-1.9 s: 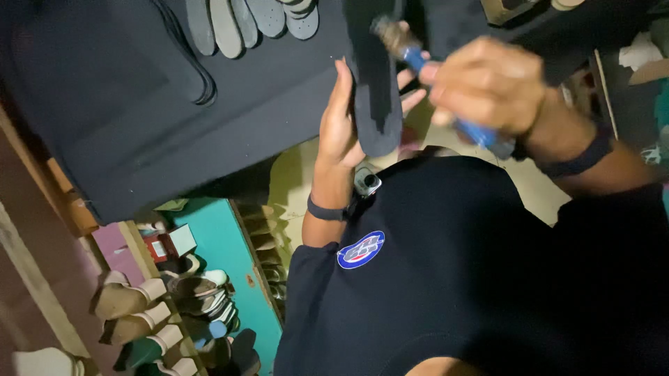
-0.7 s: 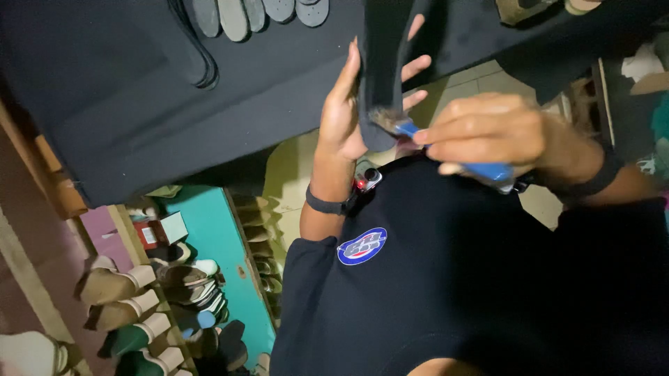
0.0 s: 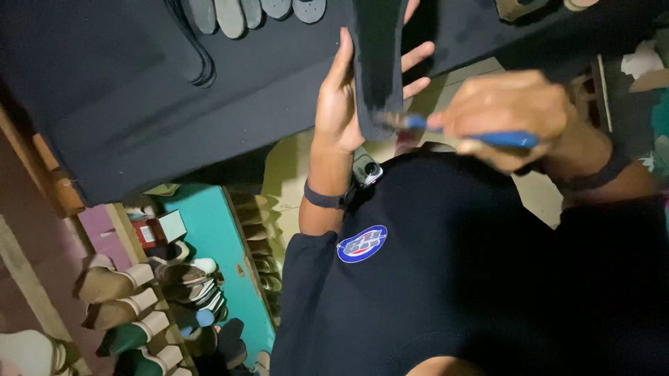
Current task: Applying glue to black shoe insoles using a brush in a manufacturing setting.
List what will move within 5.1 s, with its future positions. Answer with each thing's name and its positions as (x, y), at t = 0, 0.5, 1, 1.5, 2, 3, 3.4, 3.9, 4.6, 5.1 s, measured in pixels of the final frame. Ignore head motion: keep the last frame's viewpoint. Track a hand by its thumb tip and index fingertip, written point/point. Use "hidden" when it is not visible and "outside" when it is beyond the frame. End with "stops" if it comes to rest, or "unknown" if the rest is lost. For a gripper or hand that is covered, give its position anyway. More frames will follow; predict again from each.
black shoe insole: (377, 44) (364, 43) (366, 43) (371, 45) (385, 46) (367, 44) (375, 42) (380, 44) stops
blue-handled glue brush: (455, 128) (459, 138) (471, 128) (452, 125) (467, 143) (457, 155) (448, 152) (447, 133) (443, 155) (458, 155)
left hand: (340, 34)/(393, 1) (321, 28)/outside (319, 28)/(382, 5) (324, 34)/(386, 13) (340, 33)/(391, 5) (323, 30)/(377, 5) (326, 24)/(383, 6) (330, 27)/(389, 6) (343, 32)/outside (346, 34)/outside
right hand: (454, 144)/(454, 129) (458, 160)/(462, 144) (471, 154)/(479, 133) (454, 158)/(461, 135) (462, 163)/(466, 141) (458, 178)/(461, 157) (447, 176)/(453, 155) (446, 162)/(456, 140) (446, 188)/(448, 169) (452, 177)/(458, 157)

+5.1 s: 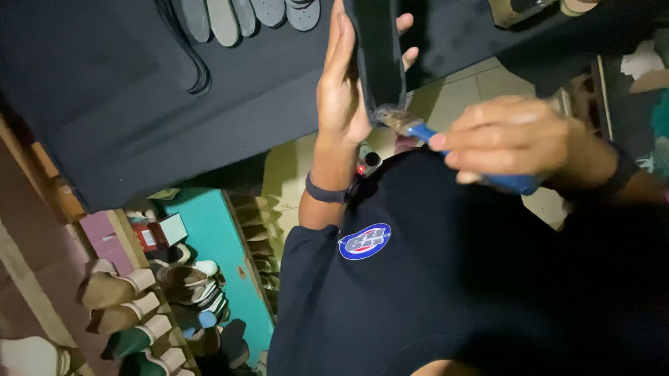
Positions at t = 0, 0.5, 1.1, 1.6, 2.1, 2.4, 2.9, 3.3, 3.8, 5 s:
black shoe insole: (376, 37) (378, 34) (396, 33) (376, 35) (368, 31) (363, 31) (373, 33) (379, 42) (362, 45) (394, 50)
blue-handled glue brush: (456, 150) (461, 148) (474, 85) (494, 87) (473, 138) (463, 141) (539, 86) (468, 91) (476, 134) (480, 112)
left hand: (339, 27)/outside (336, 27)/outside (359, 36)/outside (338, 32)/outside (328, 29)/outside (322, 25)/outside (310, 44)/outside (321, 40)/(405, 1) (300, 36)/outside (340, 40)/(411, 6)
right hand: (450, 173)/(456, 153) (457, 171)/(460, 151) (462, 127)/(474, 103) (484, 127)/(497, 101) (469, 162)/(473, 140) (457, 163)/(461, 143) (537, 106)/(551, 72) (453, 123)/(470, 101) (471, 160)/(477, 136) (472, 135)/(479, 114)

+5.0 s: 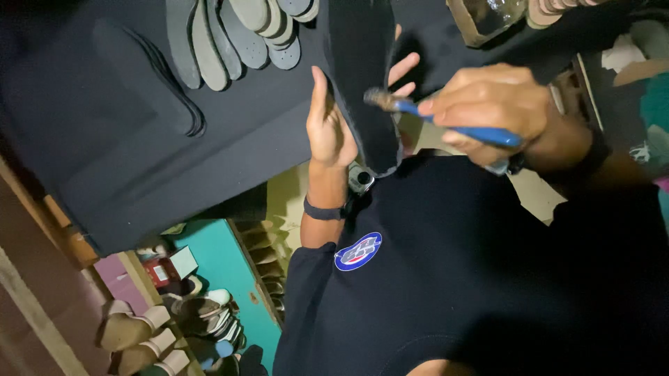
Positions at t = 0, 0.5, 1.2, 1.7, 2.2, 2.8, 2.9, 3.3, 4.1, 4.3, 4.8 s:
black shoe insole: (362, 71) (375, 76) (373, 76) (379, 82) (377, 81) (370, 91) (373, 88) (367, 87) (363, 95) (364, 90) (338, 95)
blue-handled glue brush: (442, 117) hidden hidden hidden hidden hidden hidden (438, 105) (408, 112) (411, 135) (413, 144)
left hand: (312, 68)/(371, 32) (333, 82)/(386, 58) (325, 85)/(397, 80) (337, 81)/(400, 77) (331, 86)/(386, 65) (320, 88)/(391, 84) (320, 86)/(390, 78) (322, 78)/(387, 71) (318, 79)/(382, 76) (313, 73)/(382, 64) (284, 86)/(346, 65)
right hand: (440, 139)/(442, 119) (457, 90)/(481, 56) (454, 99)/(476, 69) (449, 110)/(463, 80) (458, 63)/(469, 45) (439, 108)/(442, 82) (451, 83)/(455, 61) (426, 127)/(431, 105) (406, 129)/(411, 104) (421, 154)/(417, 141) (411, 167)/(409, 153)

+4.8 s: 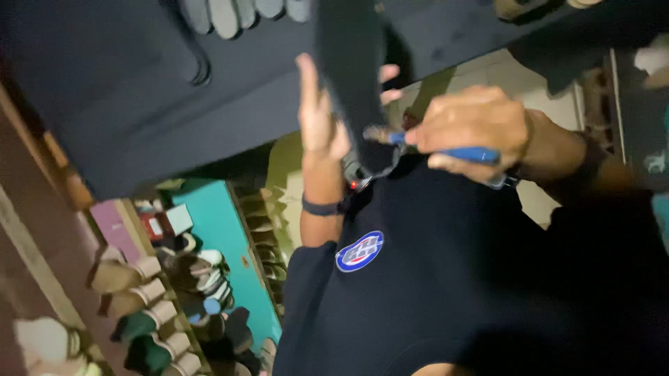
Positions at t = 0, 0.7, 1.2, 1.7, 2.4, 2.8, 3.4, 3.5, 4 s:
black shoe insole: (353, 75) (366, 88) (406, 84) (488, 107) outside outside outside outside outside
blue-handled glue brush: (432, 144) (598, 17) (598, 20) outside stops
left hand: (296, 62)/(364, 41) (315, 81)/(371, 58) (362, 53)/(430, 49) (456, 63)/(512, 70) outside outside outside outside outside
right hand: (425, 159)/(424, 145) (536, 38)/(536, 25) (537, 58)/(561, 33) (507, 194)/(544, 157) (548, 245)/(660, 226) outside outside outside outside

